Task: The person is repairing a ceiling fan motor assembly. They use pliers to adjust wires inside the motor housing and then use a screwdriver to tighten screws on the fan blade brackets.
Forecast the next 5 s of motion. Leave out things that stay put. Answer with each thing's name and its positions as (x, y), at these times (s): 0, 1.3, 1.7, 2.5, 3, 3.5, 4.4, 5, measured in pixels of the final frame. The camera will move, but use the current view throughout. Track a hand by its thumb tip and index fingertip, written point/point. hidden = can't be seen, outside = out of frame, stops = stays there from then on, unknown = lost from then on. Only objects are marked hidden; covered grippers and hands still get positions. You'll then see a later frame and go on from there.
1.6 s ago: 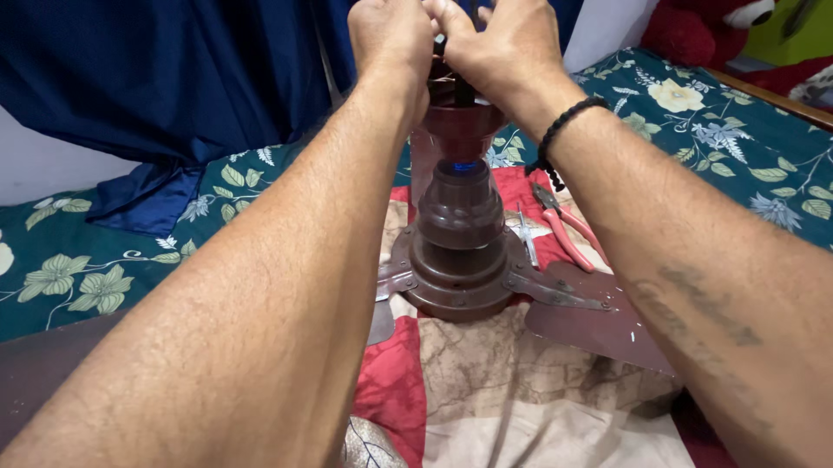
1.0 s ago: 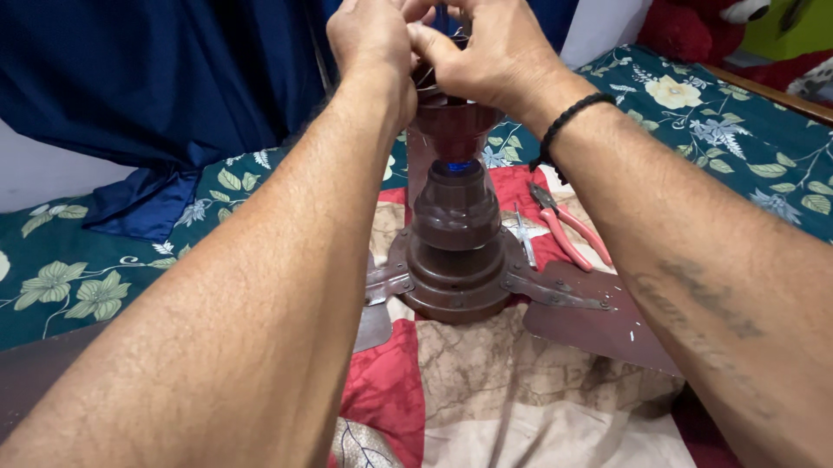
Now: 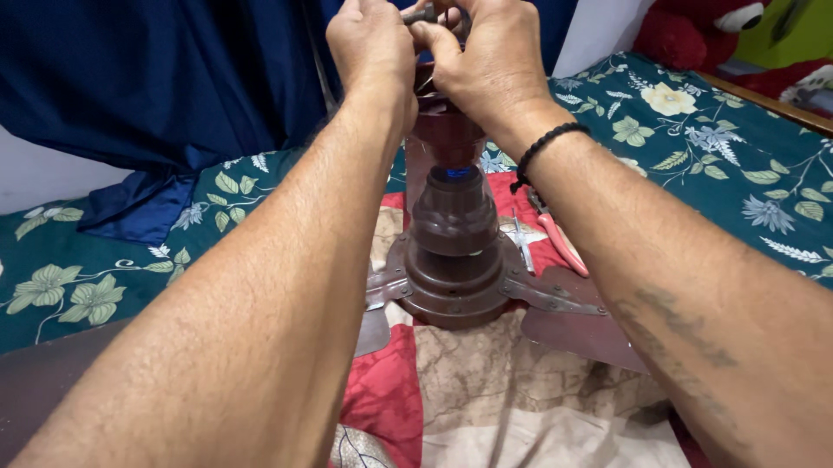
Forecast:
left hand: outside outside outside/(411, 8) outside/(399, 23) stops
right hand: (423, 24)/(422, 1) outside/(464, 9) outside outside/(469, 10) outside/(467, 13) outside/(466, 14) outside/(465, 14) outside/(467, 12)

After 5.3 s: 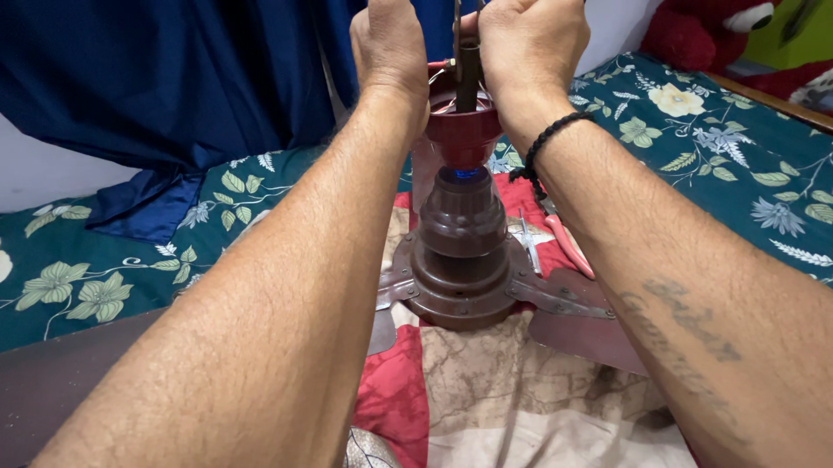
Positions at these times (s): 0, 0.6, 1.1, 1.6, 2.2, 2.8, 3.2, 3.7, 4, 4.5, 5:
left hand: outside/(412, 29) outside/(414, 24) outside/(426, 12) outside (460, 11)/outside outside outside outside outside outside outside
right hand: outside/(474, 16) outside/(471, 19) outside/(473, 18) outside/(487, 11) outside/(498, 3) outside/(488, 9) outside/(484, 37) outside/(482, 40) outside/(483, 42) outside/(488, 36) outside/(478, 39)

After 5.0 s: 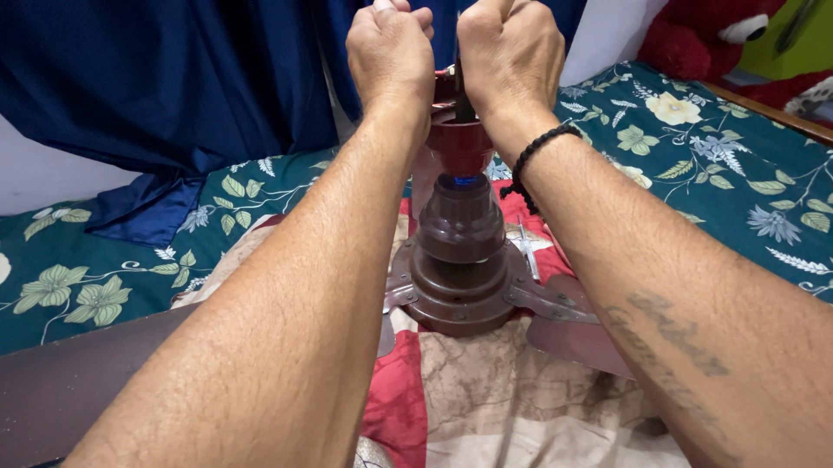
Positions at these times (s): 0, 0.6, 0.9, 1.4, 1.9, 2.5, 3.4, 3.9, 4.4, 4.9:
dark metal bolt: hidden hidden hidden (387, 11) (414, 5) (415, 4) (446, 1) outside outside outside
left hand: outside/(409, 5) outside/(409, 7) outside/(409, 6) outside/(406, 3) outside outside/(440, 4) (439, 12)/(443, 12) outside/(448, 29) outside/(423, 11) outside
right hand: outside/(478, 47) outside/(484, 42) outside/(483, 42) outside/(483, 50) outside/(479, 43) outside/(480, 34) outside outside outside outside/(473, 3)

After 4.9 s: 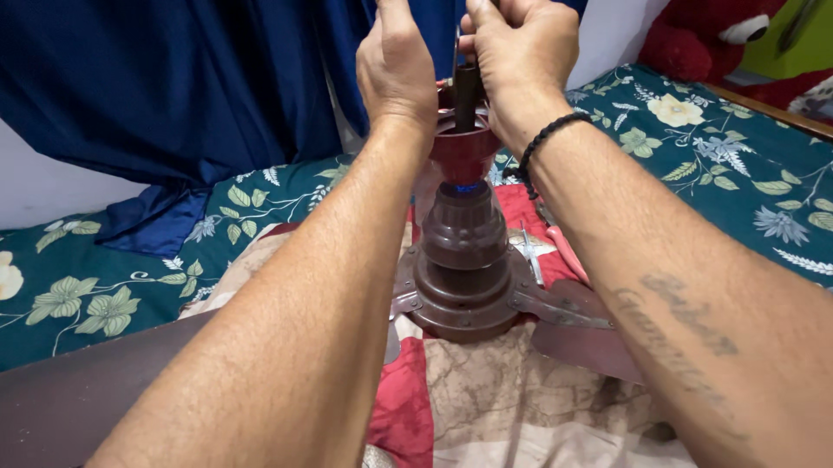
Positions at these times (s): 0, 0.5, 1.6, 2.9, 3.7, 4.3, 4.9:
left hand: outside/(413, 4) outside/(415, 16) outside/(424, 18) outside/(427, 18) outside/(430, 20) outside/(431, 28) outside/(430, 27)
right hand: outside/(466, 14) outside/(469, 30) outside/(471, 29) outside/(468, 25) outside/(471, 35) outside/(469, 28) outside/(470, 14)

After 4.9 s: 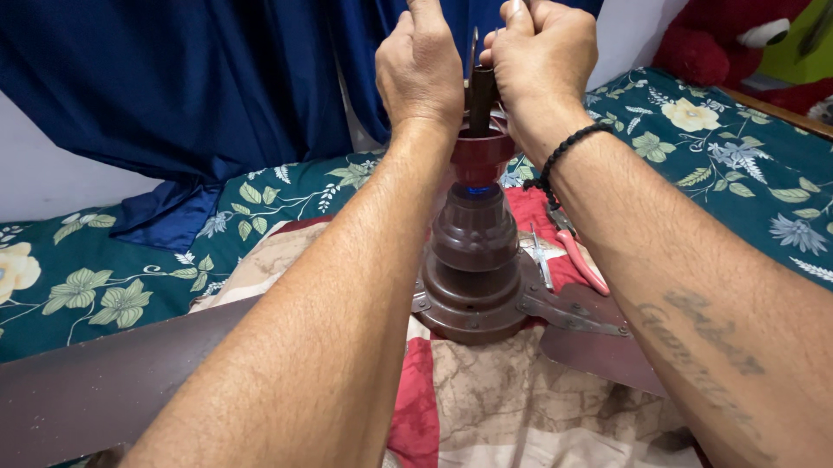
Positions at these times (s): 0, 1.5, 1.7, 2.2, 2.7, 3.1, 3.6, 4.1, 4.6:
left hand: outside/(451, 32) outside/(448, 17) outside/(451, 20) outside/(450, 22) outside/(444, 14) outside/(446, 16) outside/(448, 21) outside/(451, 31) outside/(452, 34)

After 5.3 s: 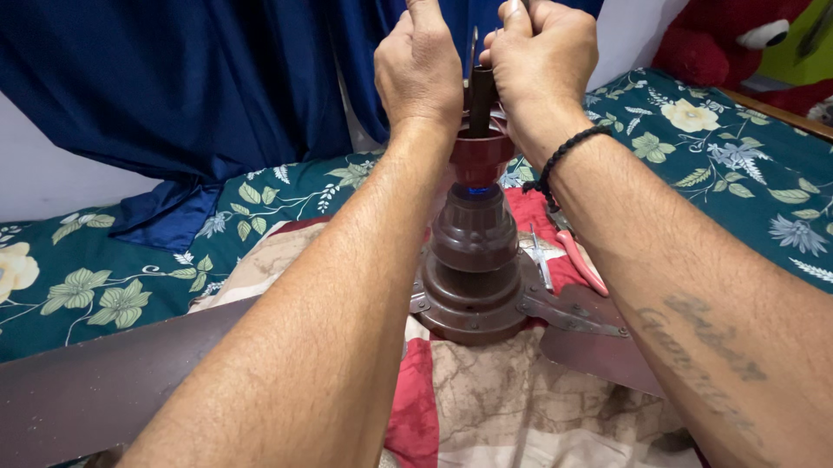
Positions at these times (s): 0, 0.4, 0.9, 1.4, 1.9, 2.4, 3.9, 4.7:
dark metal bolt: hidden hidden hidden hidden hidden (479, 9) (406, 1) (402, 4)
left hand: outside/(452, 20) outside/(448, 15) outside/(452, 22) outside/(452, 19) outside/(454, 17) (454, 4)/outside (406, 6)/(420, 4) (399, 11)/(416, 13)
right hand: (505, 2)/(490, 23) (505, 2)/(491, 20) (507, 3)/(492, 21) (508, 2)/(493, 16) outside/(494, 21) (500, 3)/(494, 5) outside/(520, 12) outside/(528, 43)

